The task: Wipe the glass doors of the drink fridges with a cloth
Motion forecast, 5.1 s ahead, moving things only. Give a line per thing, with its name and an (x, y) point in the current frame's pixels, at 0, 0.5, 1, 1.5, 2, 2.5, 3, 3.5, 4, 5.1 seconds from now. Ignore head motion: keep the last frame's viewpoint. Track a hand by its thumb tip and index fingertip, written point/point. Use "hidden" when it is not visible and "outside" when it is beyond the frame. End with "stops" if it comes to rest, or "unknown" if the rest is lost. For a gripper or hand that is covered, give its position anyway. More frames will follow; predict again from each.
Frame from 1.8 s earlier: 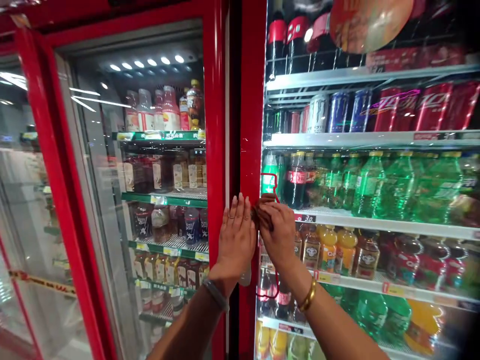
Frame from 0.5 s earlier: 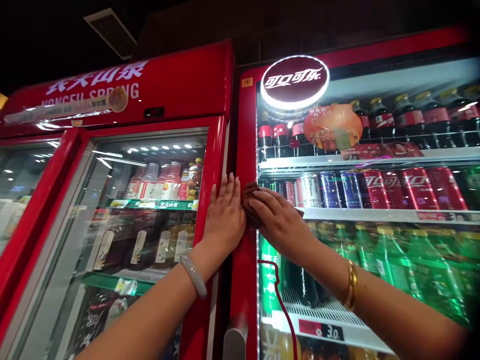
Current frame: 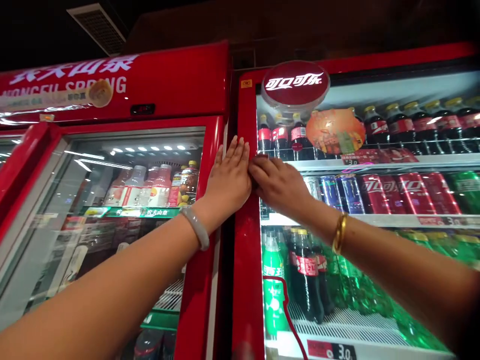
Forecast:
brown cloth: (259, 168) (250, 161) (250, 171) (253, 190) (258, 273) (264, 351) outside outside outside outside
left hand: (245, 169)/(245, 144) (244, 162)/(242, 140) (238, 175)/(240, 149) (242, 208)/(244, 177) (248, 282)/(250, 238) (245, 353)/(249, 294) outside/(247, 351) outside outside outside
right hand: (256, 179)/(248, 168) (254, 157)/(246, 149) (247, 173)/(243, 168) (246, 202)/(243, 192) (251, 298)/(245, 268) outside/(253, 337) outside outside outside outside

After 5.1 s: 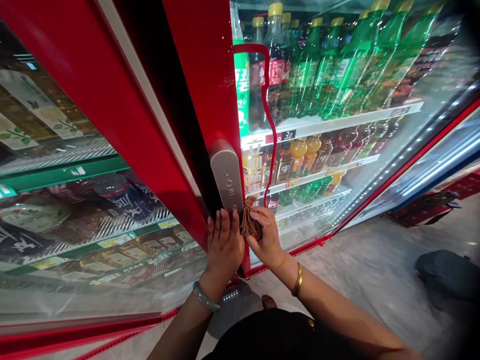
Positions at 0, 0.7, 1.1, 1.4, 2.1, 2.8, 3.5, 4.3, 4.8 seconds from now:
brown cloth: (251, 221) (251, 219) (250, 200) (248, 196) (246, 201) hidden hidden hidden hidden
red-framed glass Coca-Cola fridge door: (334, 120) (334, 120) (334, 120) (334, 120) (369, 116) outside hidden hidden hidden
left hand: (237, 230)/(236, 215) (237, 231)/(235, 212) (237, 223)/(222, 200) (243, 225)/(226, 199) (236, 230)/(214, 199) unknown
right hand: (250, 232)/(250, 216) (251, 227)/(248, 212) (240, 208)/(241, 184) (230, 202)/(234, 192) (225, 196)/(231, 192) unknown

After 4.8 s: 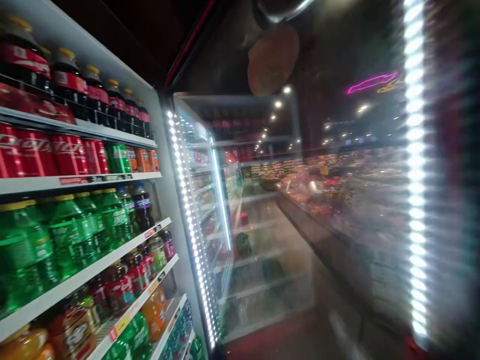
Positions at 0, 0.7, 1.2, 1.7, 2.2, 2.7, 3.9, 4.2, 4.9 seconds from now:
brown cloth: (399, 270) (335, 214) (301, 151) (286, 97) (284, 91) (267, 96) (252, 102) (237, 117) (236, 105)

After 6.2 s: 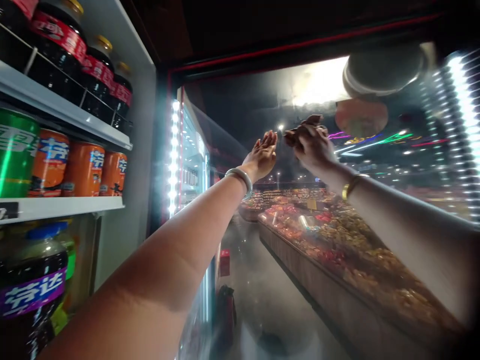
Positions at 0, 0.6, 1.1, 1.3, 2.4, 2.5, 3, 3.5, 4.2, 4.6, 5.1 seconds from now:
brown cloth: (304, 133) (270, 143) (258, 149) (271, 151) (242, 147) (233, 159) (226, 167) (232, 191) (258, 192) (274, 206) (280, 202)
red-framed glass Coca-Cola fridge door: (300, 255) (300, 255) (300, 255) (300, 255) (300, 255) (300, 255) (300, 255) (300, 255) (278, 239) (277, 245) (268, 247)
left hand: (272, 154)/(275, 136) (256, 155)/(254, 138) (245, 156)/(242, 138) (243, 159)/(241, 140) (223, 168)/(222, 150) (221, 169)/(219, 151) (213, 178)/(211, 159) (220, 205)/(219, 186) (230, 218)/(228, 196) (240, 225)/(238, 204) (276, 241)/(272, 214)
right hand: (294, 143)/(290, 136) (266, 151)/(263, 143) (252, 159)/(246, 147) (263, 159)/(258, 148) (238, 160)/(233, 150) (228, 169)/(220, 156) (220, 179)/(210, 167) (231, 204)/(224, 195) (252, 205)/(248, 194) (267, 219)/(262, 206) (277, 211)/(279, 193)

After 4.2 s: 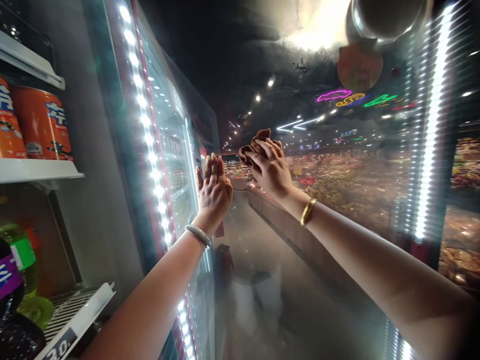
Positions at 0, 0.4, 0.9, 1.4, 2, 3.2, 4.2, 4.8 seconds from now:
brown cloth: (257, 150) (274, 166) (281, 161) (281, 168) (289, 163) (336, 138) (340, 142) (351, 142)
red-framed glass Coca-Cola fridge door: (277, 200) (275, 206) (265, 208) (274, 195) stops
left hand: (226, 182)/(221, 158) (238, 189)/(233, 166) (281, 200)/(279, 171) (296, 181)/(294, 154) (296, 178)/(297, 158) (339, 153)/(340, 137) (343, 163)/(332, 140) (350, 164)/(339, 138)
right hand: (251, 165)/(245, 154) (267, 180)/(261, 167) (279, 170)/(281, 150) (305, 172)/(303, 153) (314, 175)/(306, 160) (347, 155)/(348, 135) (337, 152)/(332, 140) (346, 149)/(343, 139)

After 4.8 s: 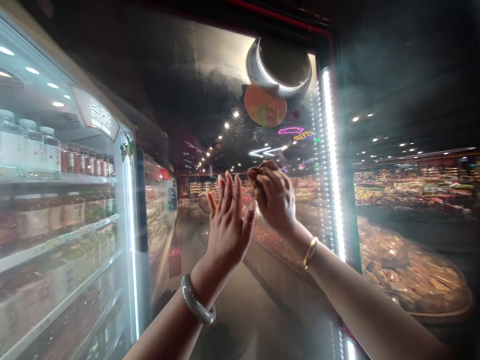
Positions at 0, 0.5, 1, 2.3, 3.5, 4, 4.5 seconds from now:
brown cloth: (263, 178) (271, 191) (285, 209) hidden (266, 252) (246, 246) (241, 250)
left hand: (252, 205)/(239, 175) (252, 222)/(247, 195) (275, 232)/(274, 206) (267, 253)/(267, 229) (225, 260)/(219, 235) (223, 263)/(214, 238) (202, 266)/(192, 241)
right hand: (258, 185)/(255, 174) (265, 197)/(264, 186) (276, 215)/(272, 203) unknown

